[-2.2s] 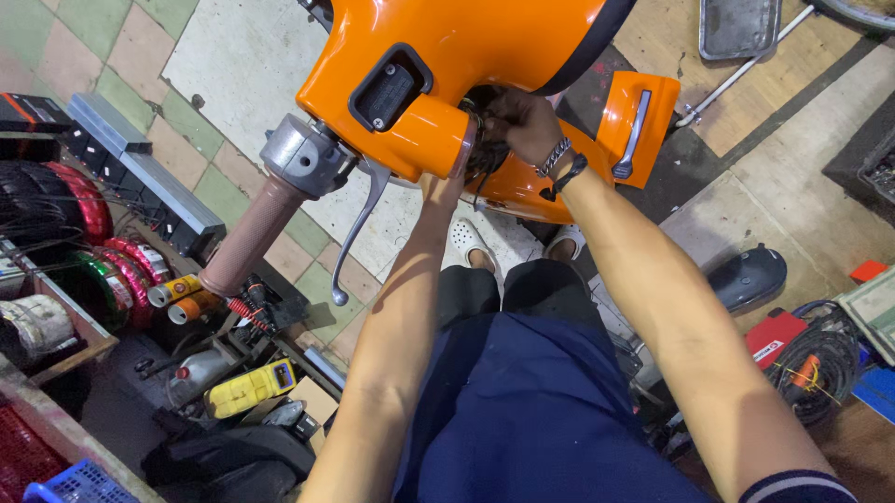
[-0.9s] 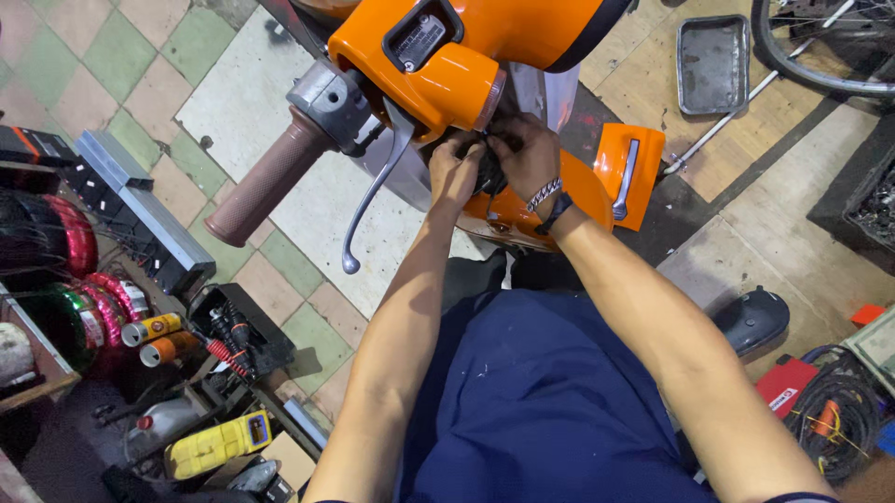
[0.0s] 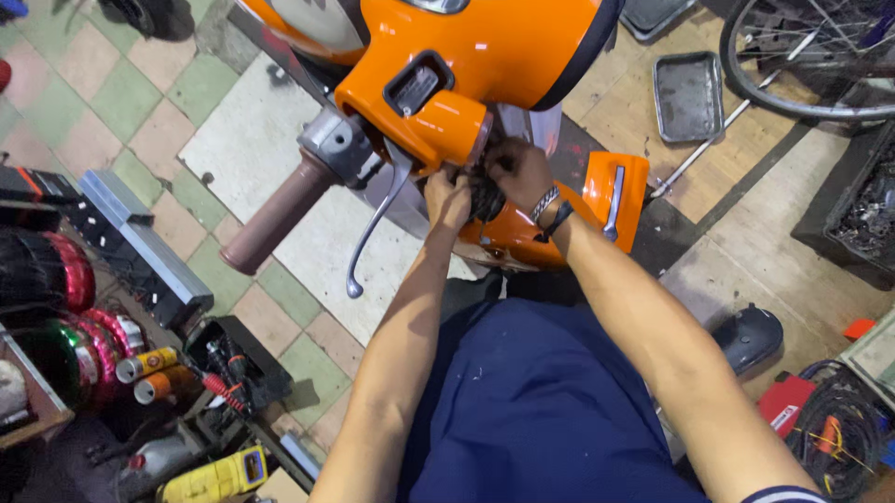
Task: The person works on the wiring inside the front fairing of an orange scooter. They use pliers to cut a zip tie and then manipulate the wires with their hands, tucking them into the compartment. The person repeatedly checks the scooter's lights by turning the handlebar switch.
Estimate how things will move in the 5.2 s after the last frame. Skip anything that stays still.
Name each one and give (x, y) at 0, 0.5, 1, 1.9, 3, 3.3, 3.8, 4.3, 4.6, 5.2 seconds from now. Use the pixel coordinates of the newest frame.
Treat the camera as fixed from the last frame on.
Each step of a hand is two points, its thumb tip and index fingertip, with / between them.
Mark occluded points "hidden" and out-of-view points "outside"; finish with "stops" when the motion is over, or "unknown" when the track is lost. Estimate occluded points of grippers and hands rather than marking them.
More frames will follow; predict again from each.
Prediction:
left hand: (463, 175)/(463, 163) (463, 169)/(461, 160) (470, 173)/(465, 163) (467, 176)/(460, 176) (461, 175)/(450, 181) (468, 171)/(456, 174) (459, 181)/(451, 186) (473, 173)/(462, 172) (479, 177)/(466, 174) (482, 172)/(475, 168)
right hand: (493, 166)/(490, 158) (500, 164)/(499, 154) (489, 156)/(490, 152) (482, 166)/(481, 156) (481, 155)/(480, 149) (481, 158)/(480, 152) (481, 153)/(478, 148) (487, 159)/(484, 154) (493, 178)/(483, 160) (489, 184)/(487, 172)

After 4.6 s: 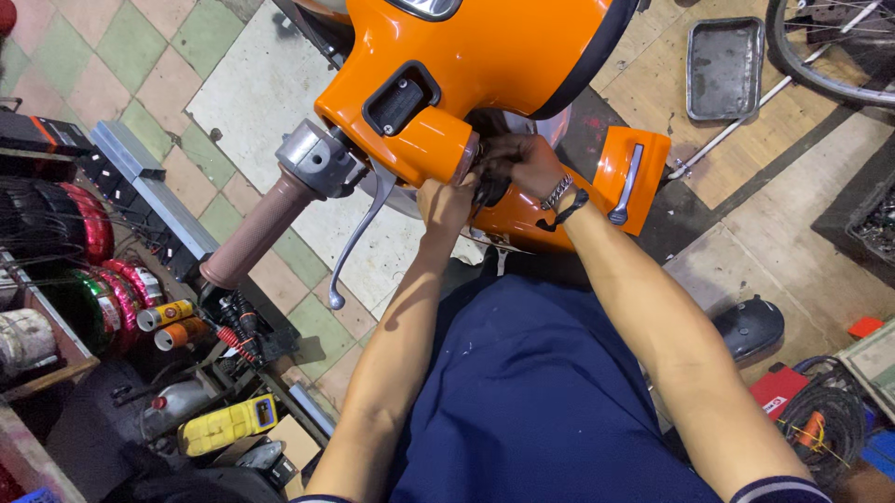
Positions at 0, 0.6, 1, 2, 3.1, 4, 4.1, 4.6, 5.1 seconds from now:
black wiring bundle with connectors: (491, 182) (486, 174) (483, 168) (485, 179) (483, 170) (484, 173) (478, 169) (461, 175) (471, 185)
left hand: (477, 170)/(465, 164) (481, 165)/(474, 159) (476, 179)/(472, 182) (456, 181)/(470, 153) (466, 183)/(463, 162) (462, 188)/(462, 177) (464, 197)/(465, 193) (487, 215)/(483, 209) (453, 209)/(449, 207)
right hand: (492, 170)/(483, 150) (488, 174)/(488, 161) (487, 169)/(487, 162) (493, 167)/(483, 154) (492, 148)/(493, 146) (503, 167)/(496, 157) (504, 165)/(496, 153) (474, 178)/(492, 176) (483, 272)/(472, 261)

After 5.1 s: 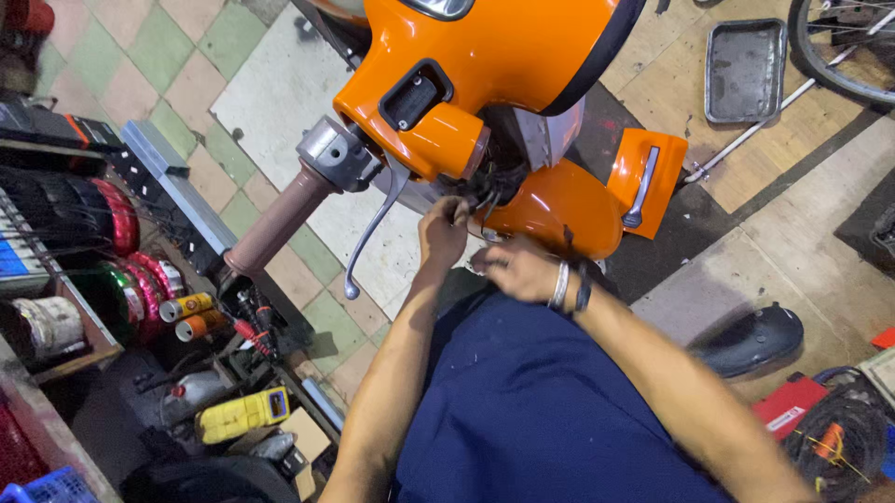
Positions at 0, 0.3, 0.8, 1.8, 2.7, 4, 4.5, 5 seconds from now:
black wiring bundle with connectors: (482, 182) (501, 163) (501, 163) (501, 163) (503, 164) (501, 166) (501, 170) (507, 159)
thin black strap: (582, 292) (582, 292) (678, 254) hidden (718, 228) stops
left hand: (465, 204)/(461, 202) (530, 221)/(537, 218) (659, 252)/(645, 223) (669, 204)/(661, 206) (497, 153)/(492, 152) (471, 161)/(477, 153) (471, 181)/(485, 159) (487, 168)/(490, 158)
right hand: (494, 265)/(484, 255) (539, 209)/(529, 201) (612, 173)/(602, 174) (584, 216)/(573, 210) (515, 146)/(520, 137) (527, 152)/(528, 140) (524, 141)/(522, 141) (539, 147)/(538, 137)

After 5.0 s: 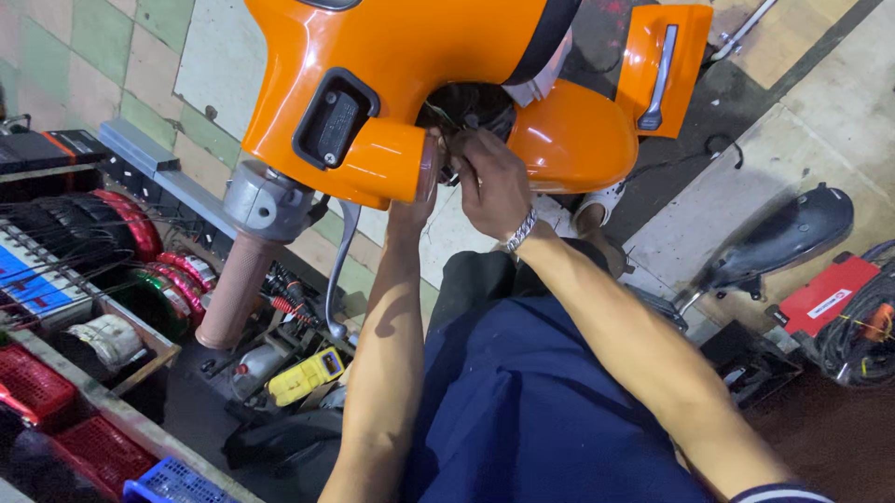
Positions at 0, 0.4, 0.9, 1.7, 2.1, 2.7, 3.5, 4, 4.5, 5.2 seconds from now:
black wiring bundle with connectors: (449, 144) (456, 136) (449, 141) (459, 137) (463, 131) (460, 131) (457, 137) (459, 142) (458, 143) (459, 133)
left hand: (432, 156)/(434, 140) (419, 162)/(429, 141) (481, 240)/(484, 224) (449, 209)/(443, 189) (455, 148)/(447, 126) (443, 144)/(435, 122) (428, 142)/(433, 129) (453, 142)/(449, 127) (445, 142)/(446, 130) (457, 152)/(436, 137)
right hand: (458, 159)/(453, 149) (458, 172)/(459, 163) (474, 149)/(452, 124) (475, 122)/(478, 112) (479, 119)/(481, 114) (480, 114)/(479, 114) (478, 116)/(478, 114) (479, 126)/(481, 123) (472, 137)/(479, 122) (474, 137)/(477, 125)

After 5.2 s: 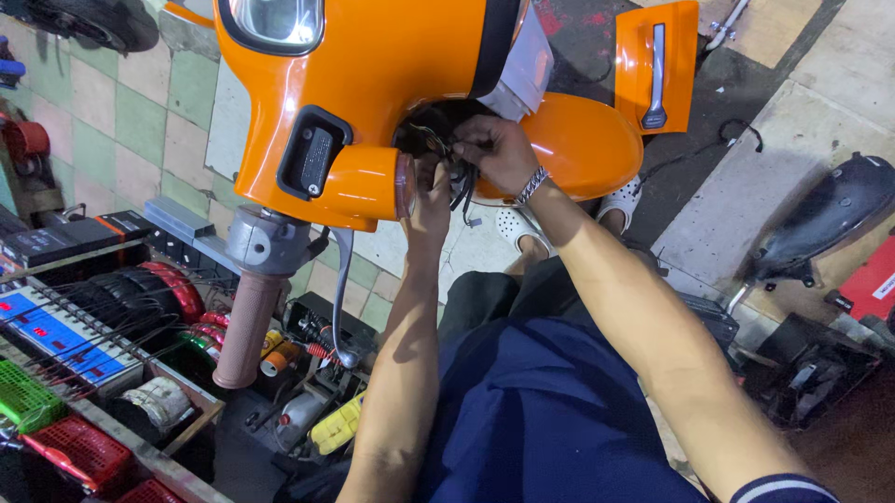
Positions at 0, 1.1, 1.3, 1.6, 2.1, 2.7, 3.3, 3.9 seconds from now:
left hand: (443, 167)/(421, 156) (441, 167)/(439, 157) (439, 166)/(439, 156) (442, 158)/(440, 152) (435, 169)/(421, 147) (460, 210)/(457, 198) (449, 197)/(433, 191) (444, 178)/(436, 162)
right hand: (457, 150)/(458, 139) (454, 159)/(452, 151) (456, 160)/(454, 153) (456, 179)/(453, 166) (456, 170)/(449, 141) (451, 172)/(447, 151) (455, 150)/(456, 144) (458, 159)/(451, 152)

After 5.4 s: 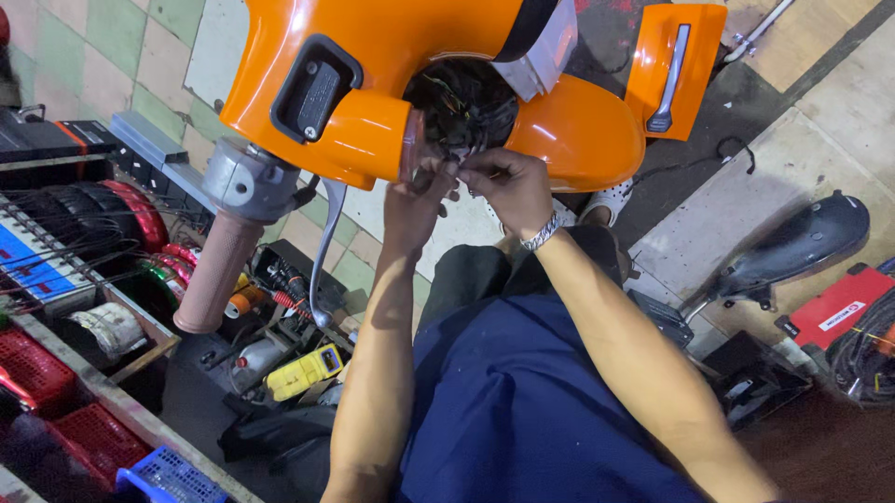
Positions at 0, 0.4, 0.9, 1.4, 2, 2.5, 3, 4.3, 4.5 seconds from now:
black wiring bundle with connectors: (454, 126) (453, 122) (446, 123) (450, 127) (456, 139) stops
left hand: (451, 168)/(453, 172) (443, 192)/(441, 182) (443, 166)/(438, 145) (435, 120)/(436, 128) (438, 134)/(443, 129) (435, 137)/(441, 135) (431, 137)/(437, 131) (438, 125)/(443, 126) (435, 128)/(438, 131)
right hand: (464, 175)/(469, 168) (471, 174)/(477, 153) (464, 154)/(461, 116) (462, 147)/(457, 121) (454, 113)/(449, 91) (452, 113)/(449, 94) (461, 123)/(466, 100) (468, 131)/(469, 122) (475, 129)/(472, 120)

